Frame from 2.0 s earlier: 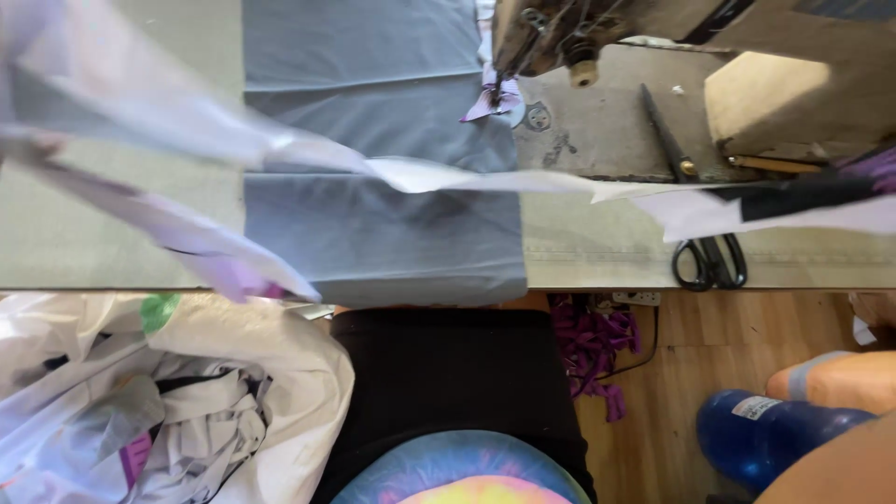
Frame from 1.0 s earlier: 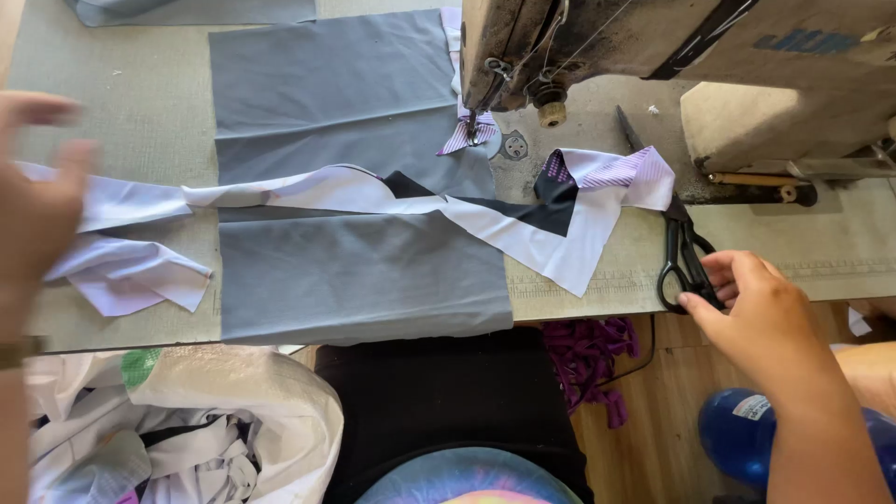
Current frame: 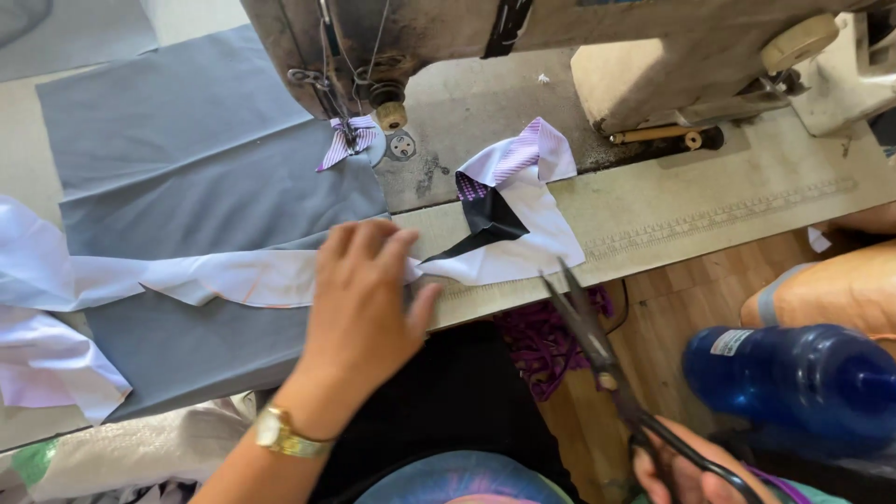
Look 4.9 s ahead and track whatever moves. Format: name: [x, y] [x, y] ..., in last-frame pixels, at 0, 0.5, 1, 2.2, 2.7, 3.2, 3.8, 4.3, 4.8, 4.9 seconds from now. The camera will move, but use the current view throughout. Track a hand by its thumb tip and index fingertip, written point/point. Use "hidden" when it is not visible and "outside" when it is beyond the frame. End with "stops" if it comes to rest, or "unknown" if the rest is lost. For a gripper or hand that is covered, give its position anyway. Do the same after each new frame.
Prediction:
black tailor's scissors: [613, 388] [509, 380] [504, 369] [606, 165] [612, 169] [612, 169] [612, 169] [623, 216] [662, 359] [655, 371]
long white fabric strip: [231, 277] [214, 280] [212, 279] hidden hidden hidden hidden hidden hidden hidden
white, purple and black patterned fabric piece: [515, 199] [515, 199] [515, 199] [515, 199] [521, 277] [519, 259] [515, 183] [481, 160] [487, 169] [491, 170]
left hand: [441, 286]/[424, 244] [412, 283]/[390, 306] [396, 292]/[372, 312] unknown
right hand: [714, 477]/[625, 427] [579, 465]/[546, 465] [539, 447]/[544, 457] [610, 240]/[622, 201] [535, 380]/[514, 375] [597, 378]/[570, 377] [651, 262]/[660, 234] [645, 291]/[632, 266] [740, 445]/[669, 404] [738, 455]/[661, 407]

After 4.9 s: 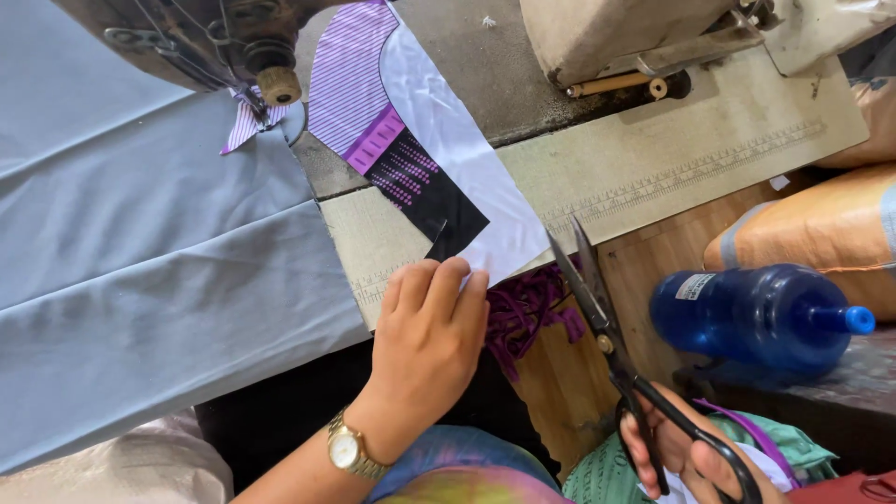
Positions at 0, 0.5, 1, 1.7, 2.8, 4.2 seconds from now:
black tailor's scissors: [616, 354] [560, 360] [551, 352] [547, 359] [539, 359] [543, 163]
white, purple and black patterned fabric piece: [423, 147] [422, 152] [417, 158] [414, 161] [406, 135] [406, 135]
small black and white fabric scrap: hidden hidden hidden hidden [404, 285] [256, 175]
left hand: [477, 296]/[480, 272] [473, 292]/[470, 289] [467, 296]/[473, 292] [452, 306]/[454, 314] [407, 299]/[403, 313] [254, 238]/[255, 191]
right hand: [700, 436]/[625, 383] [633, 463]/[593, 438] [630, 462]/[601, 442] [613, 456]/[605, 444] [612, 449]/[601, 438] [312, 350]/[290, 302]

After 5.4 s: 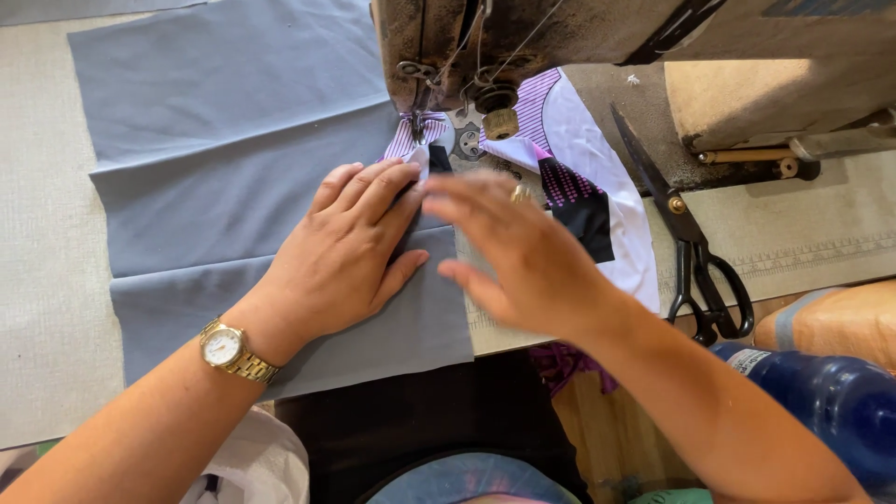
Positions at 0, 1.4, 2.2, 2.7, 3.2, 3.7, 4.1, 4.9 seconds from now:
small black and white fabric scrap: [428, 162] [426, 158] [427, 133] [418, 123] [401, 122] stops
grey fabric panel: [273, 196] [268, 196] [275, 189] [281, 192] [306, 179] [310, 187] [300, 188] [278, 198]
left hand: [426, 254]/[423, 184] [425, 250]/[416, 160] [423, 236]/[411, 136] [410, 182]/[402, 123] [403, 2]/outside [414, 13]/outside [381, 9]/outside [317, 36]/[291, 37]
right hand: [441, 269]/[423, 210] [440, 238]/[440, 171] [442, 227]/[449, 176] [444, 215]/[453, 156] [427, 256]/[430, 202] [428, 253]/[429, 202] [430, 249]/[433, 203] [537, 283]/[549, 226]

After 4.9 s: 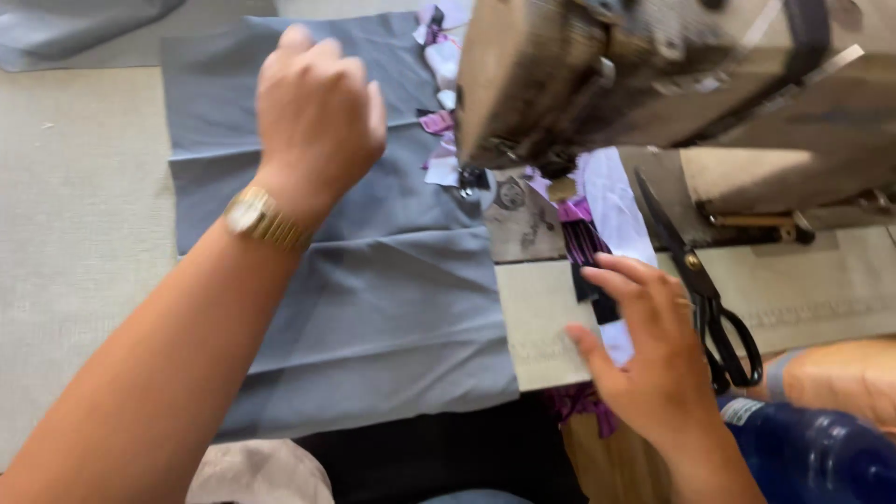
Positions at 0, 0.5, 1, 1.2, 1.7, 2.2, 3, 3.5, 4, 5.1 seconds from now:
black tailor's scissors: [697, 277] [697, 277] [697, 277] [720, 324] [732, 429] [698, 493] [674, 479] [685, 472] [691, 470] [685, 458]
left hand: [384, 92]/[362, 92] [581, 330]/[583, 306] [623, 250]/[601, 177] [608, 225]/[601, 157] [611, 383]/[618, 344] [624, 376]/[622, 353] [619, 356]/[611, 363] [633, 374]/[626, 356] [623, 375]/[632, 357] [628, 372]/[635, 362]
right hand: [573, 324]/[585, 273] [637, 371]/[648, 329] [708, 374]/[728, 338] [694, 419]/[724, 388] outside/[713, 496] outside outside outside outside outside

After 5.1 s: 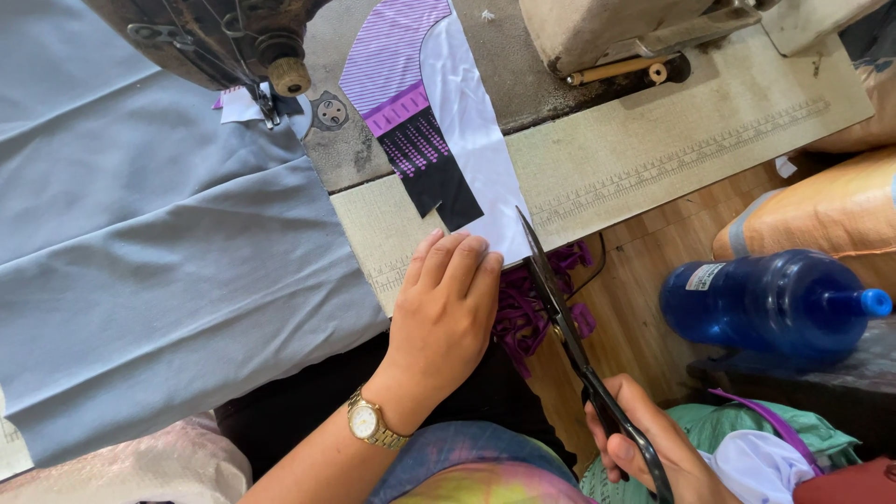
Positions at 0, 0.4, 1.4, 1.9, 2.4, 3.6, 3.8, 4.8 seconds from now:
black tailor's scissors: [570, 340] [602, 348] [617, 317] [634, 319] [627, 336] [599, 314] [598, 315] [596, 304]
white, purple and black patterned fabric piece: [441, 133] [447, 137] [463, 151] [460, 140] [452, 142] [451, 154] [453, 155] [457, 168]
left hand: [489, 270]/[497, 258] [513, 285]/[507, 257] [511, 229]/[486, 206] [520, 229]/[510, 173] [548, 251]/[539, 182] [522, 281]/[545, 222] [523, 279]/[546, 221] [518, 314]/[539, 254]
right hand: [613, 439]/[588, 423] [637, 421]/[604, 410] [669, 397]/[622, 393] [676, 399]/[633, 393] [681, 413]/[630, 410] [629, 394]/[604, 390] [620, 397]/[615, 400] [629, 378]/[606, 378]

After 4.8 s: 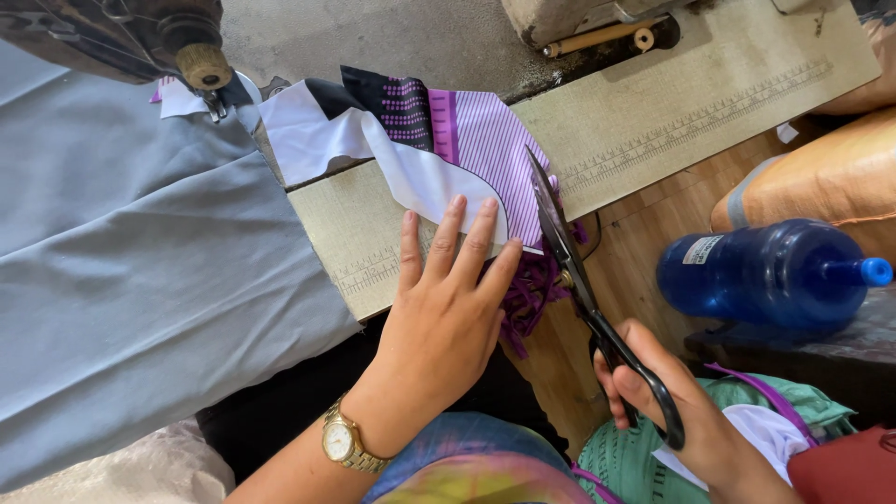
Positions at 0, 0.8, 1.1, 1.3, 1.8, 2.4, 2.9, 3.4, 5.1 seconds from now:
black tailor's scissors: [581, 291] [585, 267] [587, 253] [582, 241] [578, 224] [556, 210] [543, 198] [527, 189] [555, 46]
white, purple and black patterned fabric piece: [423, 154] [418, 159] [420, 160] [418, 159] [403, 161] [398, 160] [392, 163] [390, 156] outside
left hand: [496, 307]/[515, 244] [506, 309]/[509, 239] [512, 307]/[514, 224] [504, 309]/[508, 232] [482, 316]/[489, 250] [487, 306]/[481, 227] [479, 253]/[403, 149] [463, 249]/[431, 171] outside
right hand: [614, 369]/[593, 367] [621, 342]/[628, 343] [635, 326]/[632, 330] [627, 309]/[636, 313] [636, 294]/[643, 290] [616, 272]/[625, 268] [596, 255]/[607, 253] [579, 243]/[587, 241] [595, 126]/[599, 80]

